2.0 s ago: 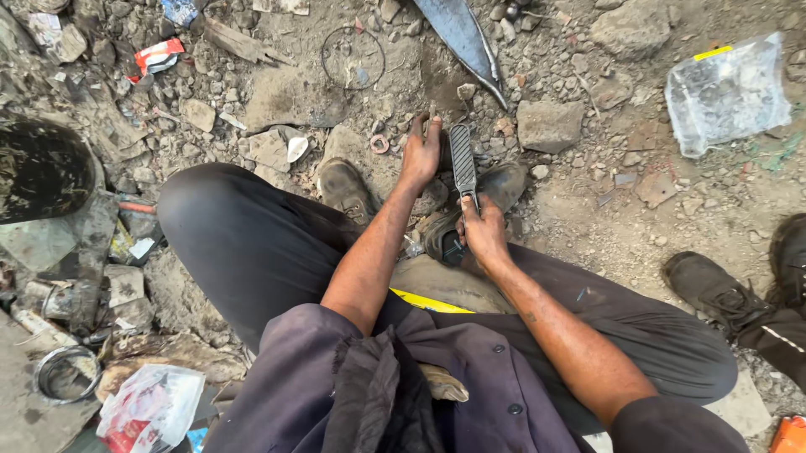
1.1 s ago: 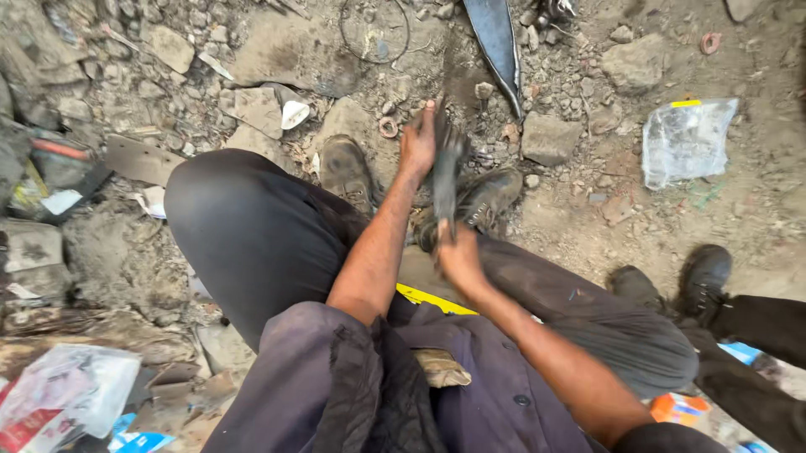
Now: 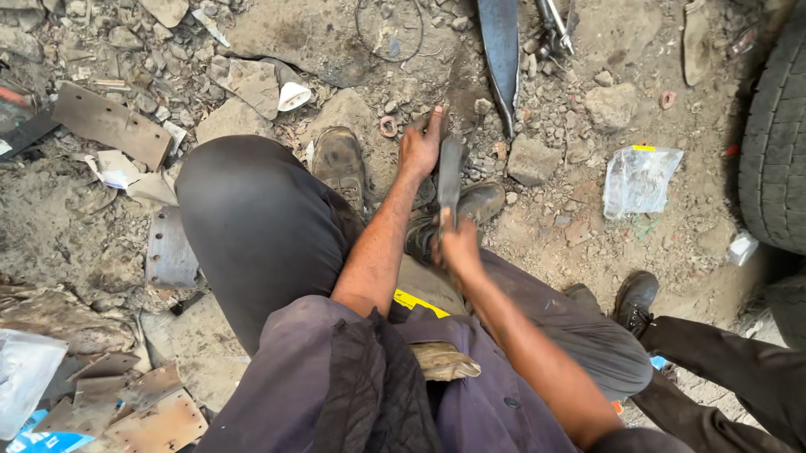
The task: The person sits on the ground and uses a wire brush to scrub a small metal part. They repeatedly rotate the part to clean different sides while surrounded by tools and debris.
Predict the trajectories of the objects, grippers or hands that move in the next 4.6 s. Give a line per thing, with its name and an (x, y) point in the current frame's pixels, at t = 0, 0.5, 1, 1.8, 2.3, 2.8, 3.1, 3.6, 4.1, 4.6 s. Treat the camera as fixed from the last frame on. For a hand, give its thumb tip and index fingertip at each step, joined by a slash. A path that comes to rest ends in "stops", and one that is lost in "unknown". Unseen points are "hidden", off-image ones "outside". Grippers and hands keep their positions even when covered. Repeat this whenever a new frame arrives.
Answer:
wire brush: (448, 186) (452, 159) (461, 138) (443, 202) (451, 180) (441, 209) (453, 194) (440, 205) (456, 164) (451, 205)
right hand: (446, 207)/(437, 222) (448, 181)/(442, 197) (457, 158)/(449, 175) (442, 233)/(437, 246) (446, 206)/(441, 216) (438, 233)/(435, 241) (449, 221)/(450, 232) (438, 225)/(438, 234) (449, 189)/(445, 202) (450, 237)/(446, 250)

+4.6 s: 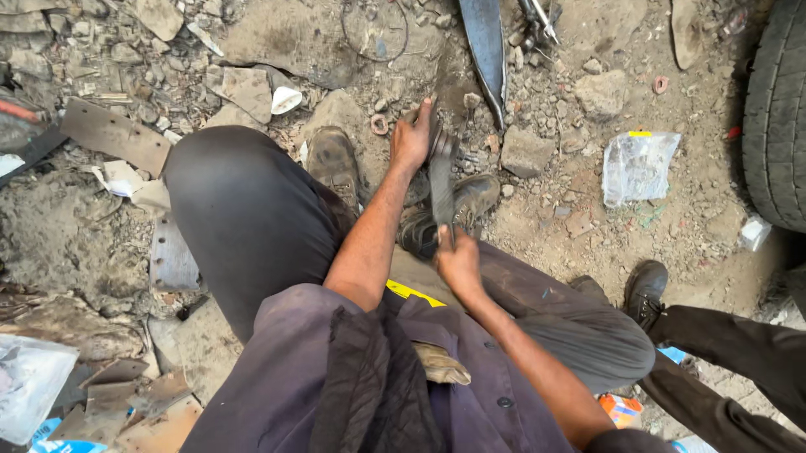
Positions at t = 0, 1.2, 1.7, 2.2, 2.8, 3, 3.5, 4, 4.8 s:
wire brush: (442, 199) (441, 168) (430, 215) (468, 177) (449, 189) (450, 171) (482, 180) (473, 184) (451, 189)
dark round flanged metal part: (440, 141) (431, 144) (433, 151) (422, 172) (406, 171) (401, 171) (404, 153) stops
left hand: (425, 107)/(417, 118) (424, 106)/(415, 114) (420, 107)/(408, 114) (419, 123)/(397, 128) (418, 117)/(409, 128) (417, 113)/(402, 125) (403, 108)/(396, 121) (414, 112)/(392, 117) (411, 110)/(406, 126)
right hand: (442, 230)/(438, 243) (439, 188)/(434, 202) (439, 234)/(435, 247) (464, 211)/(482, 203) (450, 217)/(453, 215) (446, 214)/(445, 212) (467, 215)/(454, 221) (460, 214)/(444, 217) (443, 218)/(432, 219)

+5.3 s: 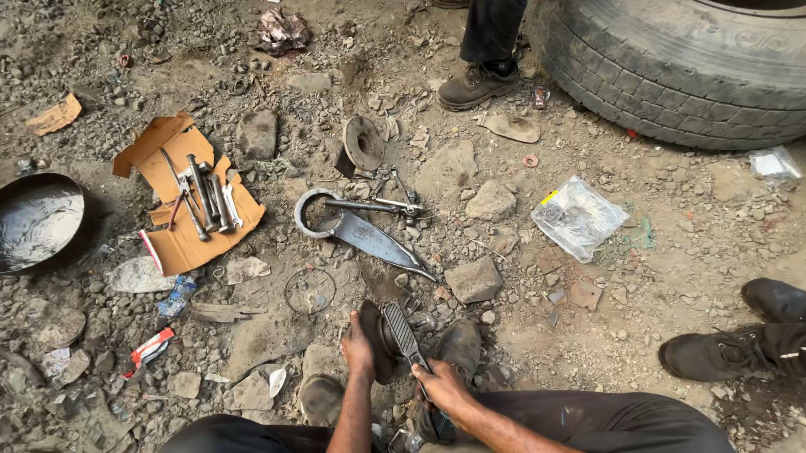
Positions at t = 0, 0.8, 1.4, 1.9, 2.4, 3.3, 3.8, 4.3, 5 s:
right hand: (415, 368)/(413, 377) (415, 369)/(414, 371) (417, 360)/(421, 360) (413, 364)/(413, 368) (417, 368)/(415, 373) (425, 365)/(423, 372) (417, 367)/(417, 376) (411, 373)/(409, 384) (412, 372)/(408, 375)

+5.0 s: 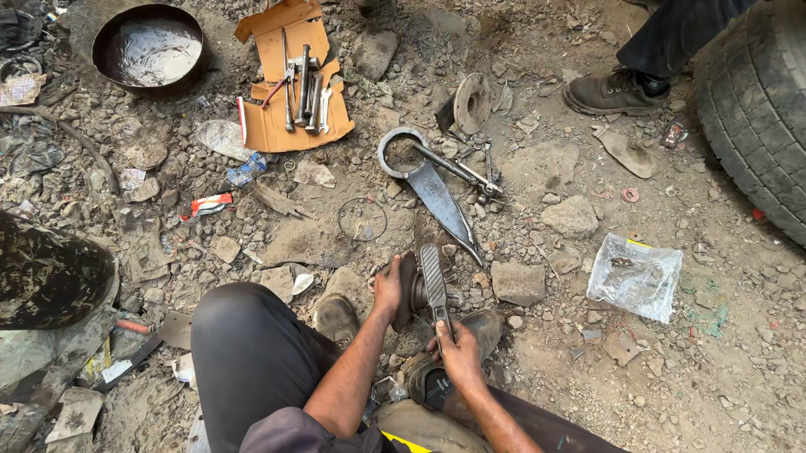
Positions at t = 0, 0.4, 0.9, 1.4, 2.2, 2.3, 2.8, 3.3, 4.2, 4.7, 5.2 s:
wire brush: (436, 288) (434, 299) (447, 292) (447, 306) (445, 309) (447, 307) (449, 313) (451, 317) (452, 259) (472, 309) (468, 255)
dark round flanged metal part: (411, 291) (412, 289) (420, 292) (418, 300) (419, 304) (421, 302) (423, 307) (430, 304) (451, 281) (457, 280) (470, 278)
left hand: (397, 257)/(400, 264) (403, 254)/(393, 271) (412, 253)/(409, 268) (411, 258)/(413, 268) (413, 261)/(419, 272) (414, 263)/(419, 274) (420, 268)/(415, 294) (415, 273)/(412, 281) (434, 261)/(432, 266) (445, 265)/(441, 267) (444, 263)/(450, 268)
right hand: (440, 327)/(433, 327) (443, 325)/(435, 333) (450, 325)/(443, 329) (452, 332)/(445, 335) (444, 344)/(442, 344) (447, 344)/(446, 341) (449, 349)/(450, 337) (451, 350)/(467, 322) (455, 280)/(475, 259) (479, 335)/(481, 352) (477, 277)/(476, 291)

